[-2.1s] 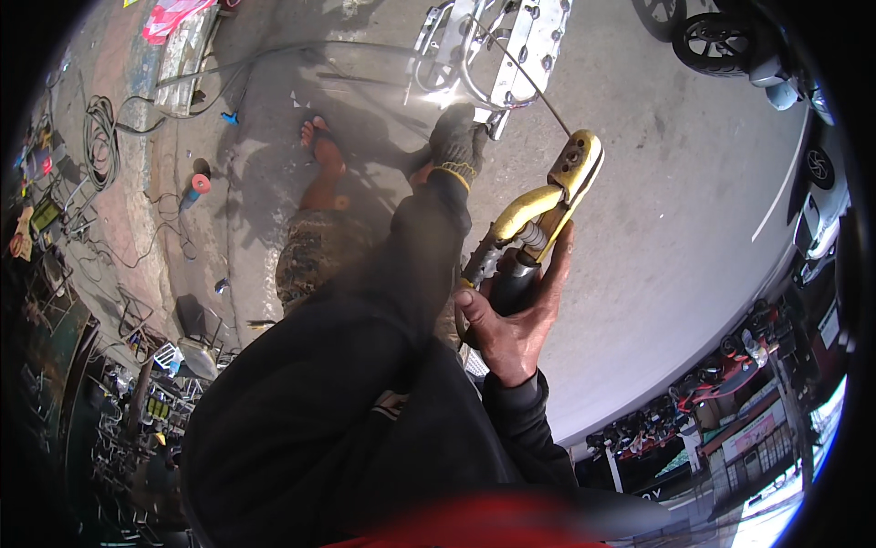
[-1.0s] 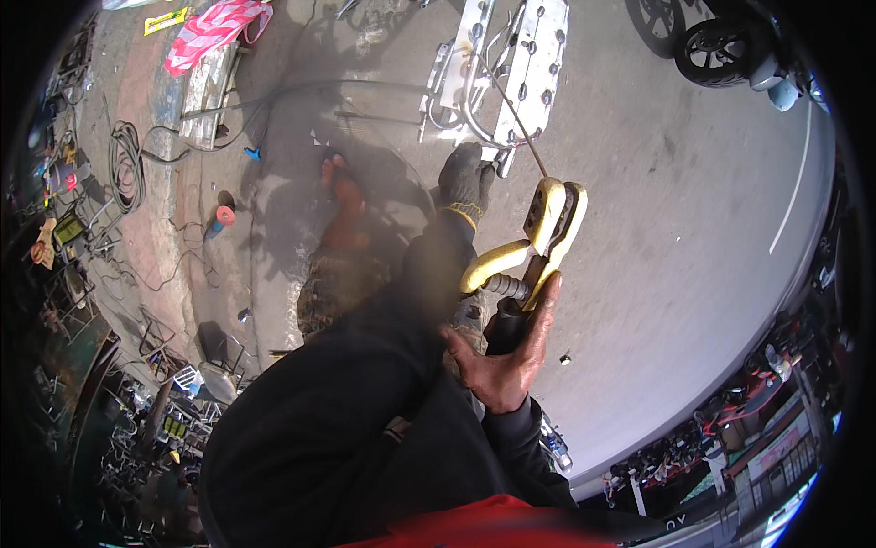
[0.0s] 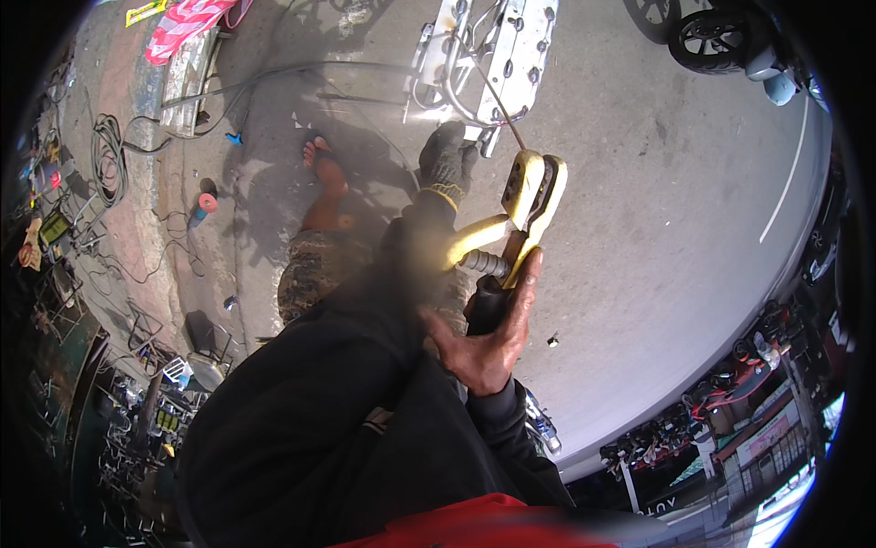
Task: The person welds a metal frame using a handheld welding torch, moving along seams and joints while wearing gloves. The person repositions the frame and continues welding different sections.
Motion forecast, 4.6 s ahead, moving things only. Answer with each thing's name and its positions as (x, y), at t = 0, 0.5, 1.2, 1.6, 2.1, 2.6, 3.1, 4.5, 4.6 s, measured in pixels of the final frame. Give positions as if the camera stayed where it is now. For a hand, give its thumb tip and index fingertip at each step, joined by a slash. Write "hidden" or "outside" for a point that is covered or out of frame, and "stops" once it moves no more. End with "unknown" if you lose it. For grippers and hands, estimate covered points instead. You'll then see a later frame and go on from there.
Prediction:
yellow welding electrode holder: (513, 233) (512, 231) (512, 232) (512, 232) (517, 234) (509, 228) (510, 229) (514, 258) (513, 259)
left hand: (455, 126)/(453, 123) (457, 128)/(455, 125) (457, 128)/(454, 124) (459, 129)/(455, 124) (461, 135)/(459, 128) (454, 127)/(455, 126) (453, 127)/(457, 126) (449, 127)/(458, 136) (449, 128)/(459, 141)
right hand: (422, 308)/(541, 253) (425, 305)/(542, 250) (421, 316)/(537, 252) (422, 314)/(538, 251) (421, 314)/(539, 255) (419, 311)/(535, 249) (421, 309)/(538, 250) (427, 326)/(540, 274) (426, 330)/(537, 277)

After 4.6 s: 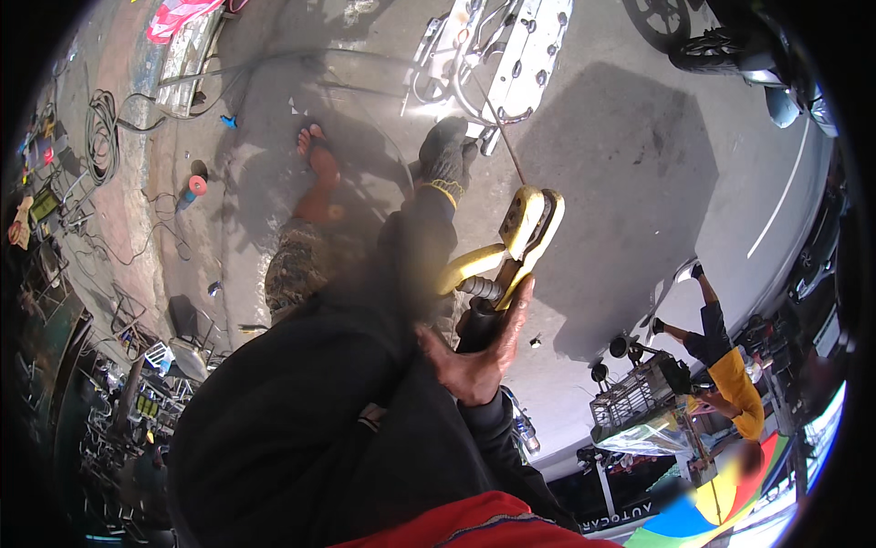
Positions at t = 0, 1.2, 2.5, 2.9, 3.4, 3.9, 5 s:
left hand: (449, 123)/(458, 138) (455, 130)/(463, 144) (465, 141)/(462, 134) (465, 140)/(463, 131) (464, 136)/(463, 130) (463, 128)/(459, 123) (463, 138)/(465, 141)
right hand: (418, 327)/(533, 280) (412, 332)/(525, 278) (413, 332)/(523, 275) (412, 332)/(522, 273) (413, 330)/(522, 272) (416, 324)/(524, 268) (416, 318)/(526, 263)

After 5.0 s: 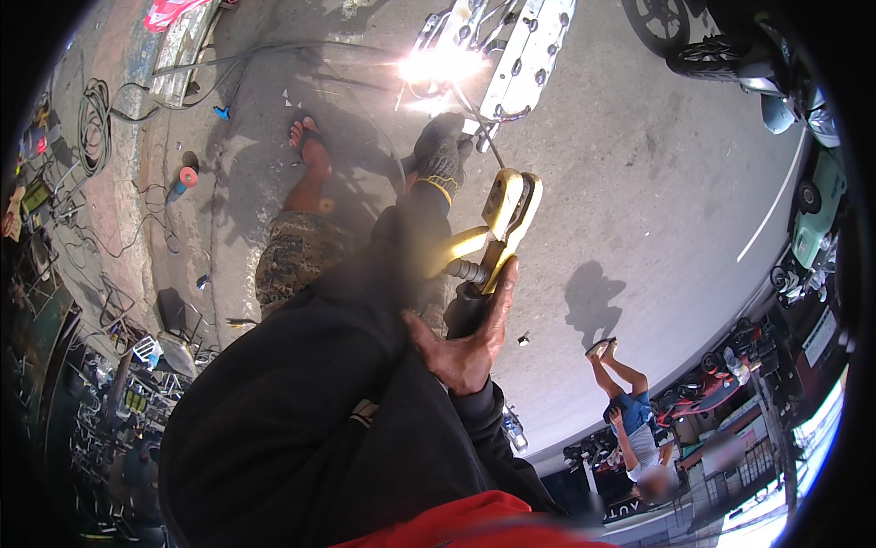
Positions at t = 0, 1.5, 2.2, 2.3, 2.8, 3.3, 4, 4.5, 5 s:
yellow welding electrode holder: (495, 241) (494, 238) (502, 240) (517, 253) (622, 242) (596, 236) (591, 223) (571, 183) (561, 130)
chrome metal frame: (501, 55) (497, 59) (498, 54) (494, 55) (490, 51) (479, 32) (481, 39) (494, 40) (511, 47)
left hand: (458, 135)/(460, 137) (454, 130)/(454, 132) (458, 125)/(455, 123) (452, 124)/(453, 127) (447, 116)/(448, 120) (442, 115)/(441, 112) (441, 118)/(444, 116) (453, 129)/(459, 127) (464, 141)/(462, 132)
right hand: (408, 312)/(520, 260) (409, 309)/(518, 258) (409, 315)/(518, 260) (416, 314)/(540, 266) (561, 251)/(638, 249) (545, 252)/(603, 243) (533, 242)/(598, 233) (498, 223)/(598, 191) (461, 182)/(582, 154)

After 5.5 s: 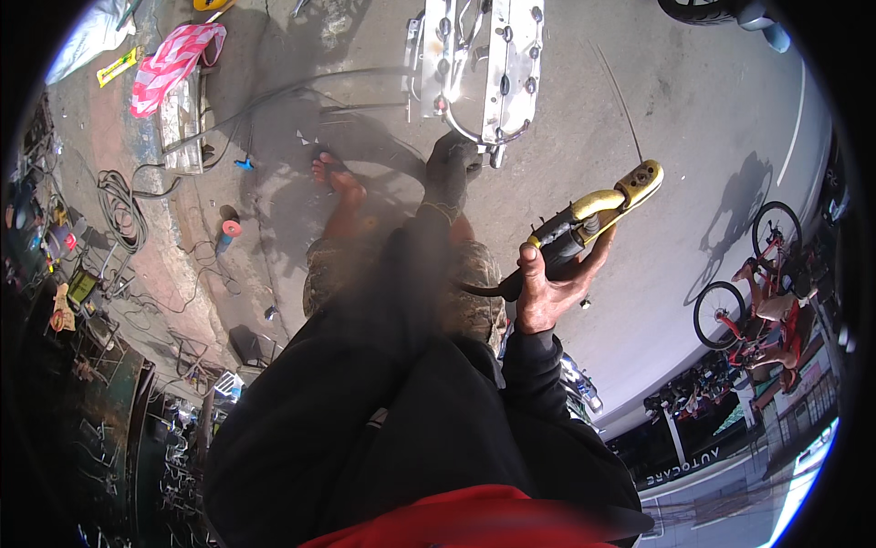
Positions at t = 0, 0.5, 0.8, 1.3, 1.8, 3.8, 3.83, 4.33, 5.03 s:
yellow welding electrode holder: (589, 223) (578, 253) (576, 261) (573, 267) (493, 289) (461, 294) (461, 293) (464, 280) (478, 203)
chrome metal frame: (479, 66) (407, 65) (397, 31) (397, 26) (434, 38) (513, 162) (513, 161) (405, 75) (405, 75)
left hand: (466, 146)/(464, 139) (440, 150)/(430, 133) (417, 132)/(408, 119) (412, 127)/(398, 113) (447, 131)/(435, 117) (482, 187)/(479, 181) (482, 187)/(478, 181) (417, 174)/(400, 163) (392, 136)/(389, 144)
right hand: (523, 245)/(608, 224) (554, 256)/(579, 255) (570, 260)/(577, 259) (583, 265)/(574, 260) (504, 288)/(502, 283) (451, 287)/(459, 303) (451, 285)/(460, 301) (441, 267)/(464, 289) (438, 194)/(487, 214)

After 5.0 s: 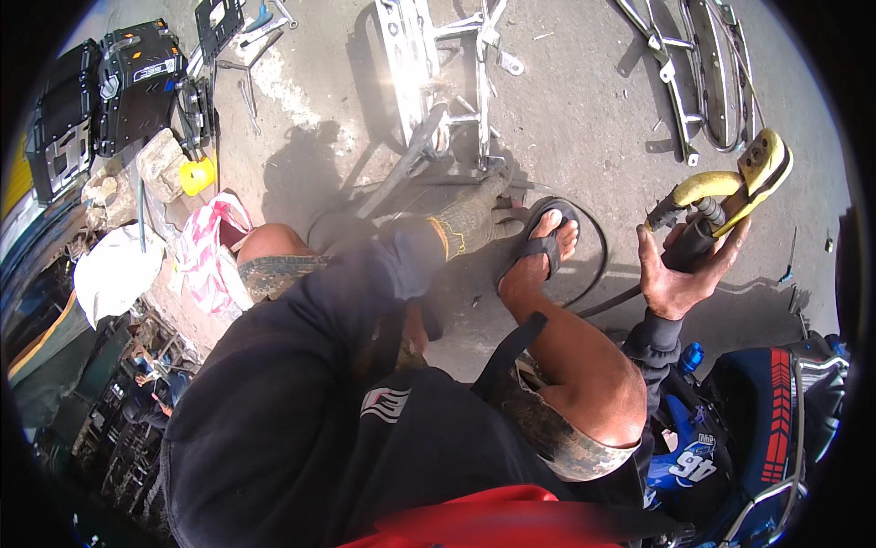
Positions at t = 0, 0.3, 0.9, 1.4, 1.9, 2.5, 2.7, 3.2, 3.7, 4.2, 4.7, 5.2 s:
yellow welding electrode holder: (717, 203) (669, 223) (664, 222) (665, 233) (685, 237) (677, 209) (689, 201) (694, 177) (684, 173) (680, 165) (679, 160) (681, 156)
chrome metal frame: (438, 75) (433, 68) (428, 78) (382, 61) (389, 30) (394, 22) stops
left hand: (501, 171)/(510, 185) (496, 143)/(506, 167) (492, 147)/(499, 165) (416, 107)/(425, 114) (416, 112)/(419, 116) (400, 114)/(409, 119) (403, 110)/(411, 120) (404, 108)/(409, 117) (396, 110)/(411, 120) (396, 106)/(410, 119) (401, 115)/(411, 119) (403, 116)/(410, 119)
right hand: (641, 229)/(739, 217) (597, 241)/(694, 234) (601, 239)/(684, 233) (599, 250)/(684, 243) (615, 255)/(703, 252) (618, 234)/(699, 229) (629, 222)/(710, 220) (635, 207)/(713, 198) (632, 206)/(704, 191) (628, 199)/(699, 182) (628, 195)/(698, 177) (629, 192)/(701, 173)

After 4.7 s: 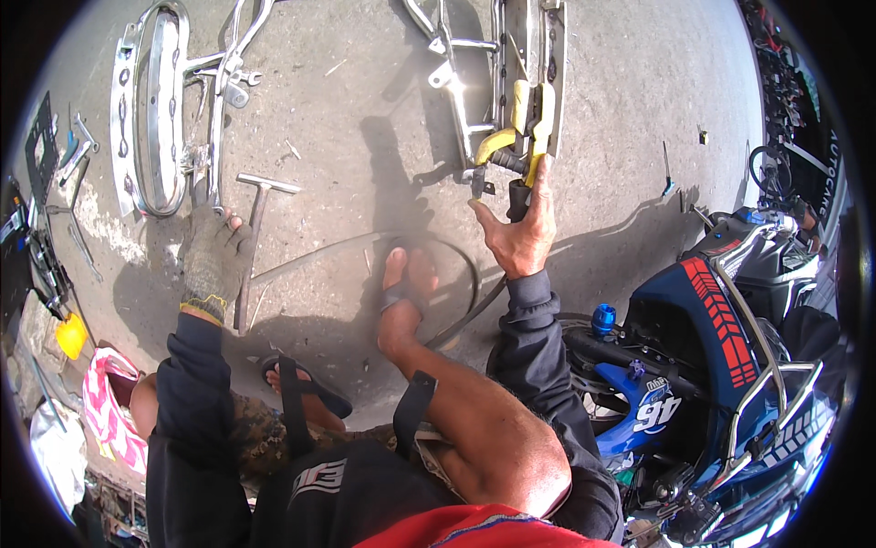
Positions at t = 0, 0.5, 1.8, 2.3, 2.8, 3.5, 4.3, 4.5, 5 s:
yellow welding electrode holder: (520, 145) (521, 141) (524, 143) (520, 138) (524, 139) (519, 137) (502, 135) stops
right hand: (474, 204)/(547, 155) (473, 200)/(549, 151) (471, 196)/(556, 149) (467, 196)/(549, 147) (467, 195)/(554, 149) (465, 193)/(548, 147) (497, 196)/(531, 141) stops

